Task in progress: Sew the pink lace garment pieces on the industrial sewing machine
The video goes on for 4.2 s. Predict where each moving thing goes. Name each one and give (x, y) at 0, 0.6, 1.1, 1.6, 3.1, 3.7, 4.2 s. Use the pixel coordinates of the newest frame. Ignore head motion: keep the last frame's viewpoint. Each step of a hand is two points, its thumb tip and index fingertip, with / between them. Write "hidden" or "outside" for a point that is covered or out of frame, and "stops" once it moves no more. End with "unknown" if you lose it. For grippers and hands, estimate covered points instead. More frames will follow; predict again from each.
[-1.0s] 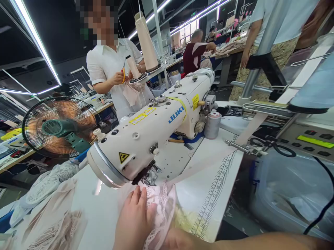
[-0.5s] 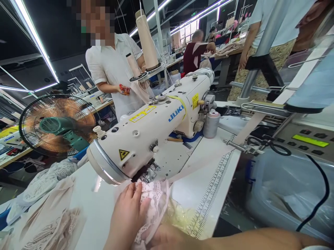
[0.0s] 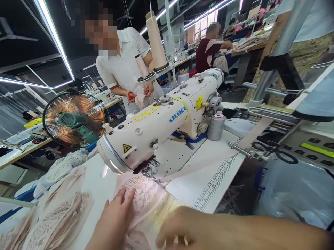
pink lace bra cup piece: (144, 201) (132, 198) (130, 187) (132, 190) (121, 187) (116, 186) (111, 195)
left hand: (124, 212)/(133, 192) (158, 208)/(154, 192) unknown
right hand: (166, 234)/(156, 228) (181, 229)/(178, 222) (167, 201)/(166, 199) (172, 206)/(169, 203) (154, 200)/(150, 178) (157, 201)/(157, 197) (152, 192)/(155, 191)

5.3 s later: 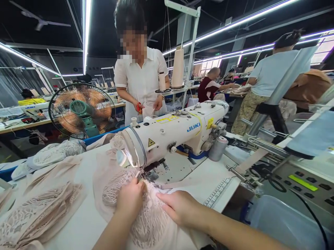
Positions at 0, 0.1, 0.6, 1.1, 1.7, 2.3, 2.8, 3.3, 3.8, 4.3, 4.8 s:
pink lace bra cup piece: (151, 221) (151, 221) (152, 218) (151, 214) (144, 208) (146, 203) (138, 194) (135, 189) (131, 181) (131, 181) (128, 178)
left hand: (138, 188)/(141, 193) (139, 188)/(141, 194) (141, 188)/(143, 191) (138, 188)/(140, 192) (125, 181)/(132, 173) (135, 232)/(135, 193) (120, 206)/(126, 179) (118, 191)/(121, 172) (145, 195)/(148, 192) (158, 234)/(163, 211) (141, 210)/(153, 200)
right hand: (165, 208)/(157, 199) (165, 209)/(157, 198) (163, 204)/(156, 195) (159, 200)/(153, 190) (164, 198)/(163, 200) (169, 205)/(161, 200) (166, 203)/(149, 186) (168, 206)/(151, 189) (178, 203)/(169, 201) (182, 215)/(175, 215) (173, 206)/(166, 205)

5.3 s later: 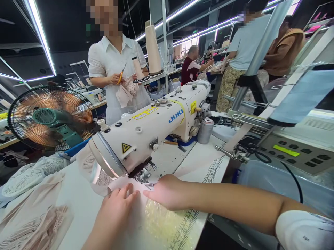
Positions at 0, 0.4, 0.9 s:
left hand: (122, 207)/(136, 193) (137, 202)/(145, 192) (136, 201)/(141, 192)
right hand: (168, 202)/(145, 194) (165, 201)/(150, 195) (165, 202)/(144, 185)

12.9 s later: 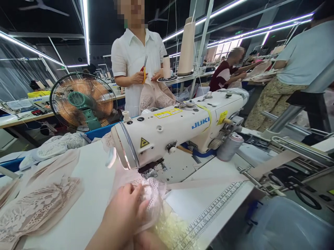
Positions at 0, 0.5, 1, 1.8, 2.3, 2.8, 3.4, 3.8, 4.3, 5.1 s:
pink lace bra cup piece: (147, 198) (131, 198) (127, 192) (116, 182) (113, 173) (104, 188) stops
pink lace bra cup piece: hidden hidden hidden hidden hidden hidden (137, 224) (140, 221) (146, 222) (148, 225)
left hand: (141, 201)/(141, 188) (140, 215)/(146, 223) (145, 213)/(157, 206) (141, 191)/(147, 188) (136, 175)/(141, 178) (130, 233)/(124, 235) (141, 198)/(142, 188) (127, 195)/(127, 197) (135, 204)/(144, 194) (150, 201)/(145, 183)

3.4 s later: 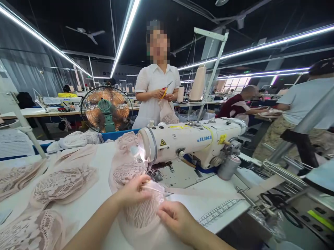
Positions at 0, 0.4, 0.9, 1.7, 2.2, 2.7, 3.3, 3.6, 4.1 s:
pink lace bra cup piece: (144, 212) (144, 213) (150, 215) (152, 218) (152, 215) (149, 207) (146, 196) (142, 188) (140, 183)
left hand: (149, 192)/(150, 185) (136, 189)/(135, 191) (142, 197)/(150, 193) (156, 197)/(151, 183) (156, 195)/(151, 181) (145, 187)/(146, 179) (134, 205)/(137, 181) (128, 192)/(134, 171) (129, 180)/(129, 164)
right hand: (158, 212)/(163, 221) (158, 209)/(157, 207) (158, 214)/(156, 206) (160, 204)/(158, 201) (159, 201)/(156, 198) (157, 197)/(157, 194) (168, 205)/(158, 196) (165, 203)/(151, 184) (162, 203)/(157, 197)

